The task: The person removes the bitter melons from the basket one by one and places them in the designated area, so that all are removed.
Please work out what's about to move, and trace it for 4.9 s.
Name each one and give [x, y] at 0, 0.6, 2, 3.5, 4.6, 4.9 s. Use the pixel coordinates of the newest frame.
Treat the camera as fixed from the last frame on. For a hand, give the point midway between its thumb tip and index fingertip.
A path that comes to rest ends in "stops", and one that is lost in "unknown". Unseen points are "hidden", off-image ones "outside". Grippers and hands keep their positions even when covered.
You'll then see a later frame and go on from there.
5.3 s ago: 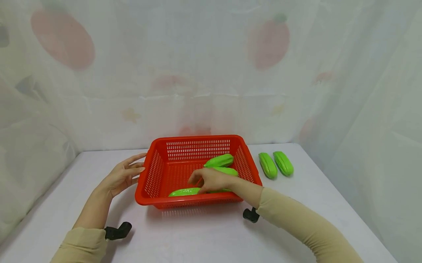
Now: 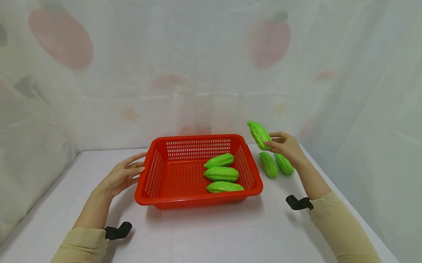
green bitter melon: [260, 136] [280, 139] [299, 160] stops
right hand: [263, 139] [283, 142] [303, 162] [303, 164] [309, 155] [306, 148]

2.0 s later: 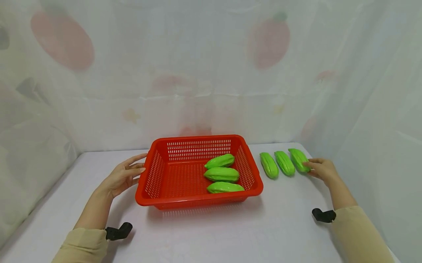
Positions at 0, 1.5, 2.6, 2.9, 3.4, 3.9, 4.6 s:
right hand: [303, 163] [303, 164] [309, 155] [306, 148] [290, 137] [271, 129] [244, 122]

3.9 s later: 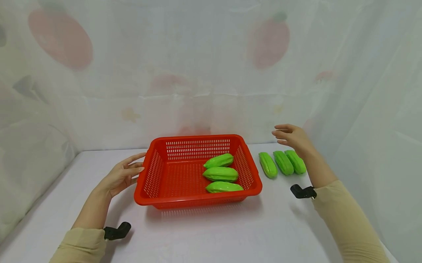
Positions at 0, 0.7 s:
right hand: [270, 129] [243, 121]

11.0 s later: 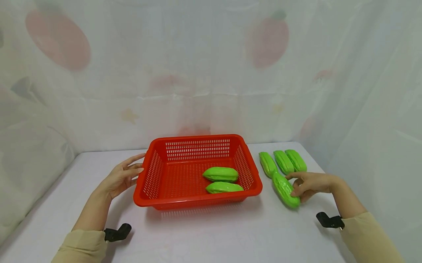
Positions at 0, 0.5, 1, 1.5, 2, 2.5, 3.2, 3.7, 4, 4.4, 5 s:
right hand: [285, 188] [286, 190] [286, 190] [286, 190] [286, 189] [288, 187] [285, 175] [272, 162] [262, 154] [253, 148] [233, 140]

